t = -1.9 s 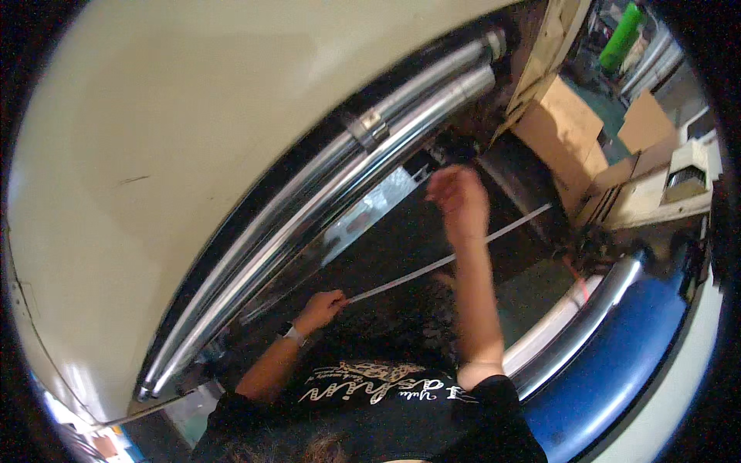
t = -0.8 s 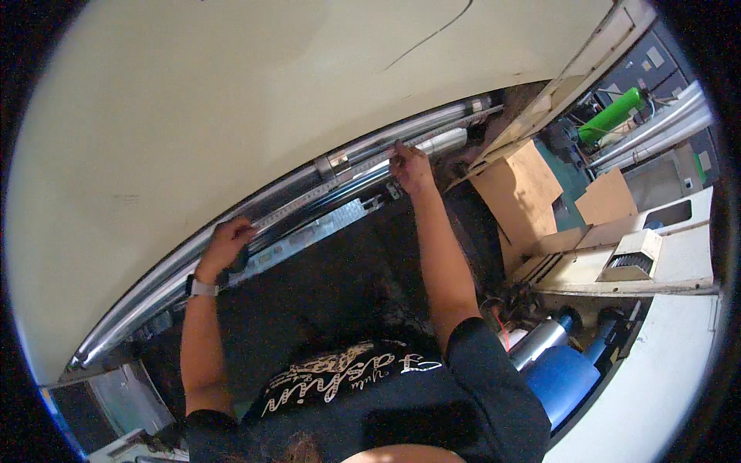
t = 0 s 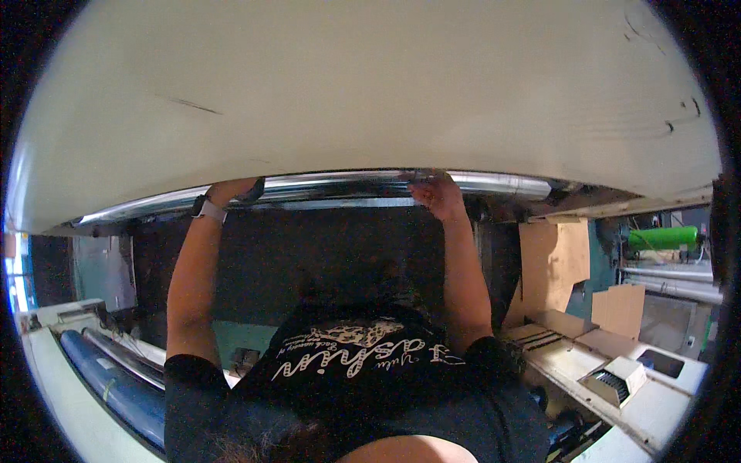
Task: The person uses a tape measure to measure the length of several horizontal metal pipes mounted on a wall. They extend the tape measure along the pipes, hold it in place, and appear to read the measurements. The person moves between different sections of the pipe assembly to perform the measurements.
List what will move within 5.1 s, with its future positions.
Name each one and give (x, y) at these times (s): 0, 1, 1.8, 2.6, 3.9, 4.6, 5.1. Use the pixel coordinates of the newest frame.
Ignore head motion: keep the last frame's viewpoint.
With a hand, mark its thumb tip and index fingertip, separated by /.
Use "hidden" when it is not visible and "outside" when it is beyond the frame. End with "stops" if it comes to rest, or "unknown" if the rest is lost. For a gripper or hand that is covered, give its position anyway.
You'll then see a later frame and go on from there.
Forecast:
teal tape measure: (250, 189) (250, 199) (213, 192) (213, 195) (236, 245) (137, 269) (125, 249)
metal roller collar: (419, 177) hidden (283, 178) (293, 179) (310, 193) hidden hidden
left hand: (266, 165)/(264, 152) (268, 169)/(257, 136) (233, 177)/(239, 158) (226, 173)/(228, 154) (240, 253)/(240, 242) (124, 262)/(128, 260) (81, 244)/(88, 238)
right hand: (445, 169)/(427, 170) (290, 174)/(291, 170) (360, 162)/(359, 167) (313, 161)/(298, 159) (256, 318)/(259, 319) (135, 263)/(140, 267) (122, 248)/(125, 250)

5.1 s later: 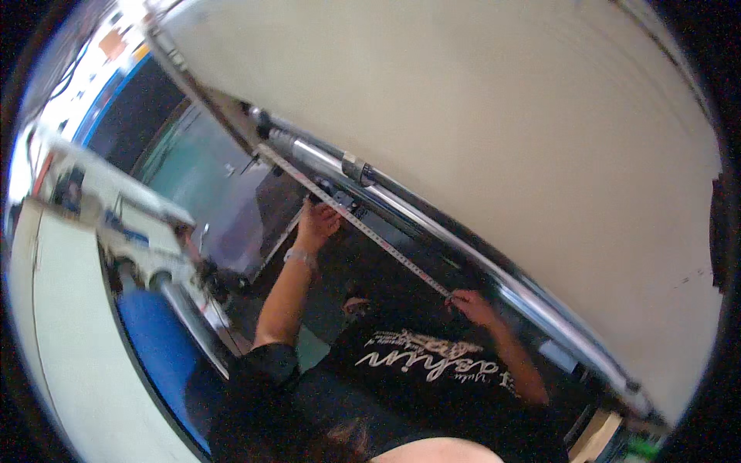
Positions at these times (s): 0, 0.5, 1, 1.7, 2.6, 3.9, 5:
teal tape measure: (459, 308) (410, 312) (446, 310) (496, 276) stops
metal roller collar: (355, 169) (369, 185) (434, 225) (434, 225) (428, 223) (447, 238) (444, 241)
left hand: (307, 198)/(334, 203) (371, 178)/(380, 186) (394, 261)/(403, 257) (307, 144)/(309, 147) (426, 204)/(441, 211) (444, 216)/(458, 225) (444, 214)/(458, 224)
right hand: (451, 301)/(447, 304) (410, 310)/(407, 305) (440, 298)/(438, 301) (499, 261)/(510, 253) (494, 248)/(505, 234) stops

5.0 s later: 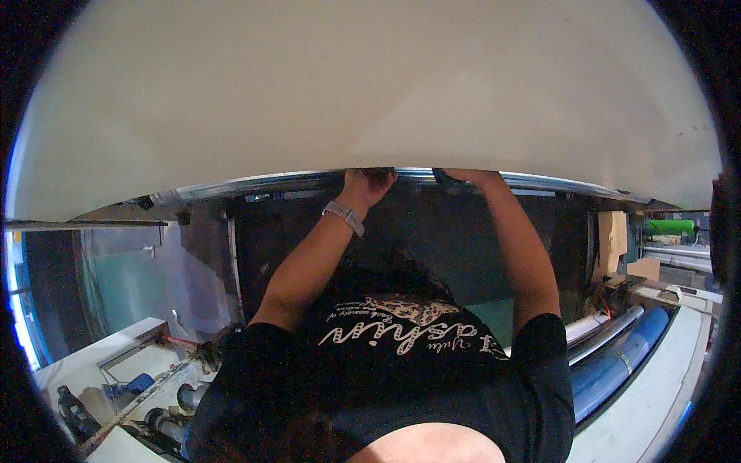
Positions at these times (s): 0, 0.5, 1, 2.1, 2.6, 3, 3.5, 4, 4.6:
teal tape measure: (446, 176) (455, 181) (449, 273) (618, 273) (645, 233) (644, 230) (653, 198) (647, 172) (638, 132)
metal roller collar: (376, 174) (381, 175) (326, 161) hidden hidden hidden hidden hidden hidden
left hand: (359, 151)/(380, 151) (370, 154)/(384, 159) (379, 234)/(376, 244) (622, 273)/(616, 275) (646, 237)/(643, 236) (647, 233)/(645, 233) (655, 195)/(654, 197) (646, 165)/(647, 167) (637, 127)/(637, 127)
right hand: (435, 154)/(437, 132) (435, 157)/(433, 139) (452, 265)/(448, 262) (621, 274)/(621, 272) (650, 259)/(649, 257) (648, 248)/(647, 247) (658, 226)/(657, 226) (655, 193)/(655, 193) (643, 130)/(643, 132)

